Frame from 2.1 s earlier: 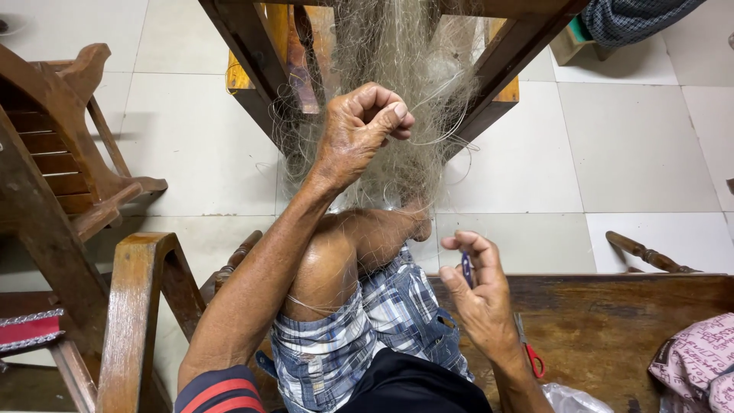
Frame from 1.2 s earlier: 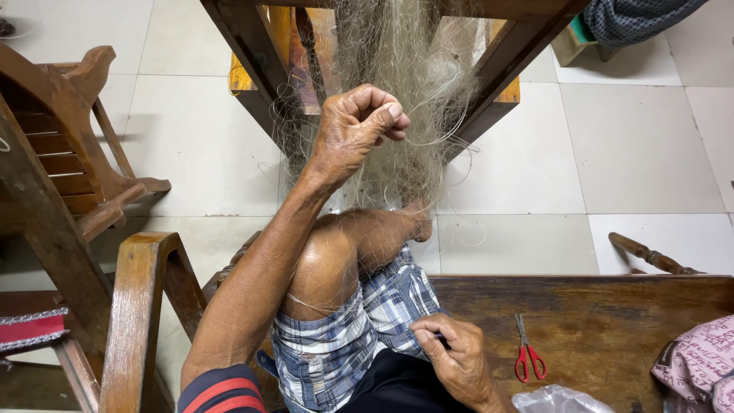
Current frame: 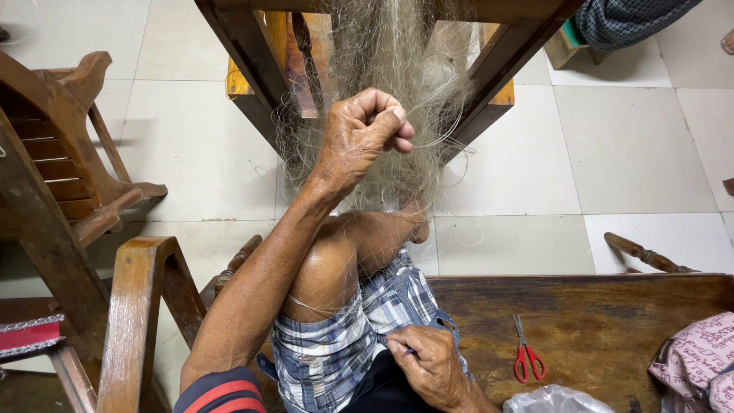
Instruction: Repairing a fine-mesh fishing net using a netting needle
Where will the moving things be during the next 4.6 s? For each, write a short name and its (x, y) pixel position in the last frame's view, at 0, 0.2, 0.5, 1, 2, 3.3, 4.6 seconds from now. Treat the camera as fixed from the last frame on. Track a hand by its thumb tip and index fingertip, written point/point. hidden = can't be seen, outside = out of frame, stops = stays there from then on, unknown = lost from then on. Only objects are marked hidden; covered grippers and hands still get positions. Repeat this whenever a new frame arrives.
purple netting needle: (411, 351) (409, 354) (413, 346) (412, 342) (404, 353) (573, 114) (425, 55)
fine-mesh fishing net: (396, 100) (396, 99) (395, 100) (396, 99) (391, 100) (389, 91) (368, 82)
left hand: (401, 110)/(400, 121) (400, 105)/(400, 119) (400, 102)/(401, 116) (403, 98)/(406, 111) (398, 100)/(402, 111) (394, 94)/(396, 109) (390, 99)/(390, 112)
right hand: (392, 342)/(387, 346) (393, 344)/(389, 346) (394, 339)/(389, 344) (392, 333)/(389, 337) (387, 344)/(390, 356) (560, 124)/(547, 109) (414, 35)/(404, 61)

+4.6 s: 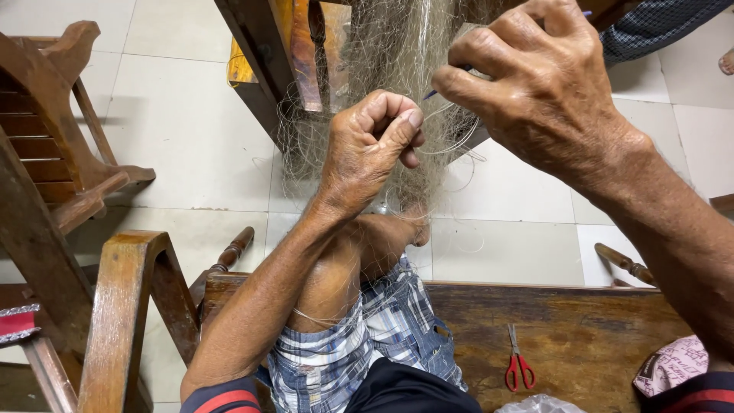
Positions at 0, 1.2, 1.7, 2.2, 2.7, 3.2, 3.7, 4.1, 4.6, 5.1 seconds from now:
purple netting needle: (464, 71) (441, 113) (437, 132) (430, 126) (417, 116) (404, 170) (467, 320) (445, 305) (457, 165) (523, 179)
fine-mesh fishing net: (396, 92) (394, 92) (414, 77) (390, 77) (405, 74) (414, 85) (416, 89) stops
left hand: (418, 113)/(416, 126) (432, 118)/(423, 133) (431, 128)/(415, 145) (419, 118)/(411, 134) (419, 103)/(424, 120) (426, 115)/(428, 130) (421, 115)/(418, 125) (420, 115)/(419, 125) (425, 105)/(424, 114) (426, 105)/(427, 115)
right hand: (454, 48)/(440, 75) (459, 89)/(463, 93) (426, 105)/(449, 104) (441, 111)/(427, 101) (426, 119)/(412, 98) (367, 252)/(363, 261) (451, 323)/(455, 306) (428, 311)/(420, 287) (434, 172)/(421, 111) (492, 170)/(510, 126)

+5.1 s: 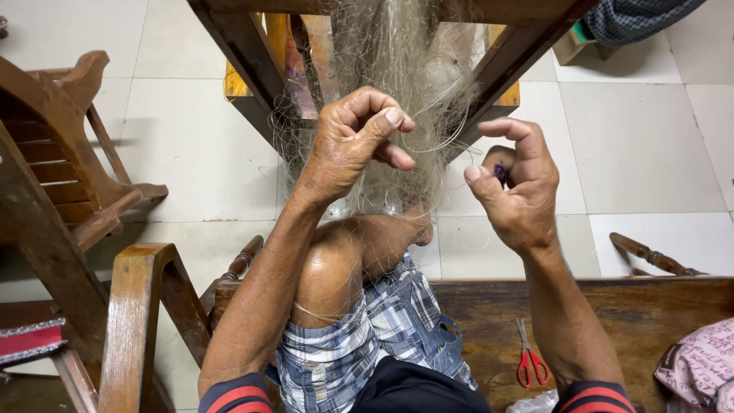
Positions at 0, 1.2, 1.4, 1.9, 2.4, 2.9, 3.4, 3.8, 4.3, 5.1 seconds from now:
purple netting needle: (501, 174) (471, 178) (473, 181) (472, 183) (445, 161) (474, 167) (476, 180) (467, 273) (445, 354) (550, 296)
fine-mesh fishing net: (392, 98) (395, 101) (394, 100) (394, 105) (395, 103) (396, 105) (401, 107) (391, 111) (393, 112) (388, 117)
left hand: (399, 109)/(402, 118) (406, 117)/(416, 125) (404, 113)/(412, 120) (407, 111)/(411, 120) (404, 107)/(408, 115) (403, 111)/(408, 106) (404, 119)/(406, 102) (381, 109)/(387, 98) (388, 111)/(406, 95) (343, 112)/(337, 90)
right hand: (470, 167)/(485, 124) (451, 176)/(469, 122) (454, 176)/(468, 128) (452, 181)/(468, 124) (435, 165)/(425, 113) (458, 166)/(455, 146) (462, 180)/(455, 133) (448, 257)/(442, 247) (420, 340)/(409, 322) (525, 270)/(548, 232)

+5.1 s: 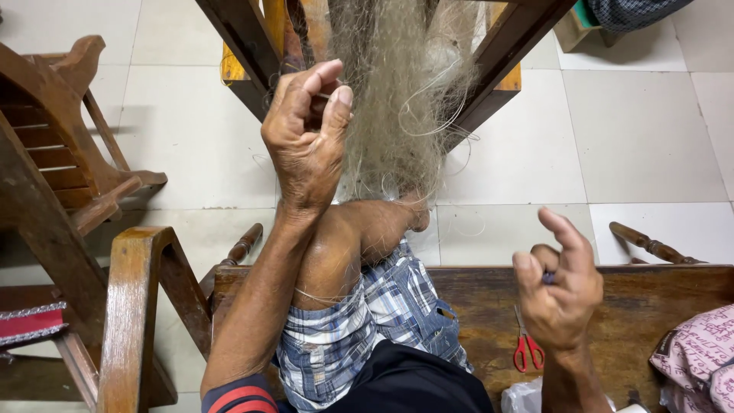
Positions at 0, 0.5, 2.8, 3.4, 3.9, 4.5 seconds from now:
purple netting needle: (548, 279) (584, 289) hidden (556, 405) (485, 408) (445, 382)
left hand: (342, 89)/(336, 66) (362, 139)/(317, 72) (325, 155)/(299, 122) (400, 305)/(378, 248) outside/(506, 383) (453, 396)/(475, 393)
right hand: (524, 254)/(548, 215) (554, 270)/(543, 264) unknown

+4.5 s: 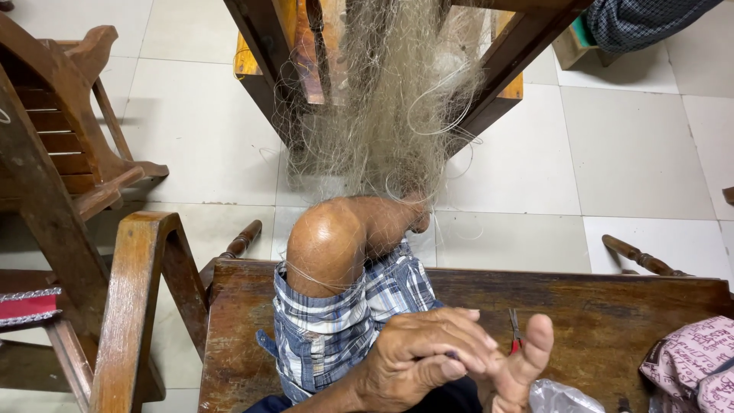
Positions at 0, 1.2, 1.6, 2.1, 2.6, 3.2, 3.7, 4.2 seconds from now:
purple netting needle: (452, 357) (441, 374) (323, 378) (335, 378) (346, 355) (300, 318) (336, 99) hidden
fine-mesh fishing net: (392, 98) (394, 87) (394, 87) (390, 87) (395, 85) (401, 78) (417, 77) (417, 77)
left hand: (460, 369)/(480, 368) (444, 383)/(452, 378) (346, 379)/(354, 390) (355, 374)/(366, 380) (357, 361)/(370, 364) (337, 313)/(350, 322) (231, 65)/(268, 57) (73, 4)/(103, 5)
right hand: (490, 384)/(536, 322) (433, 110)/(437, 102) (475, 111)/(478, 114) (496, 100)/(500, 99) (506, 106)/(511, 97) (461, 119)/(469, 107) (486, 131)/(512, 95) (405, 158)/(415, 123)

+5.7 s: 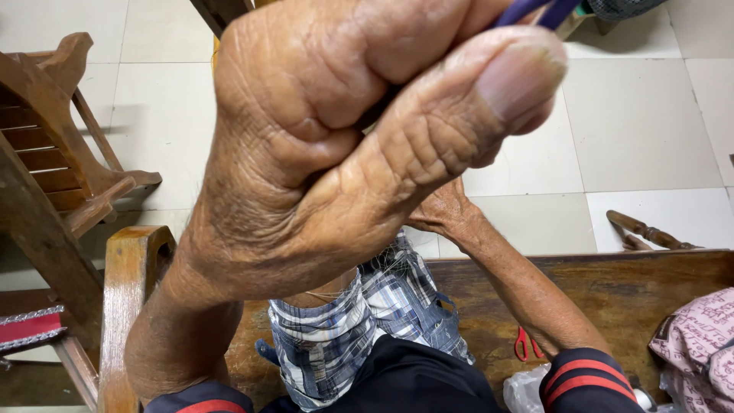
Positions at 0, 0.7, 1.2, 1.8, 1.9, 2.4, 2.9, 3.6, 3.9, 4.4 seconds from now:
purple netting needle: hidden (345, 227) (381, 285) (419, 268) (413, 259) (387, 240) (379, 239) (330, 321) (351, 345) (309, 211)
fine-mesh fishing net: (385, 86) (385, 86) (385, 86) (367, 91) (367, 91) (358, 89) (368, 84) (351, 90) (354, 91) (393, 79)
right hand: (391, 171)/(386, 163) (364, 219)/(368, 154) (392, 168)/(401, 138) (402, 123)/(405, 110) (402, 115)/(403, 107) (415, 111)/(413, 113) (445, 116)/(442, 113) (425, 122)/(425, 119) (430, 125)/(431, 126) (447, 128)/(441, 131)

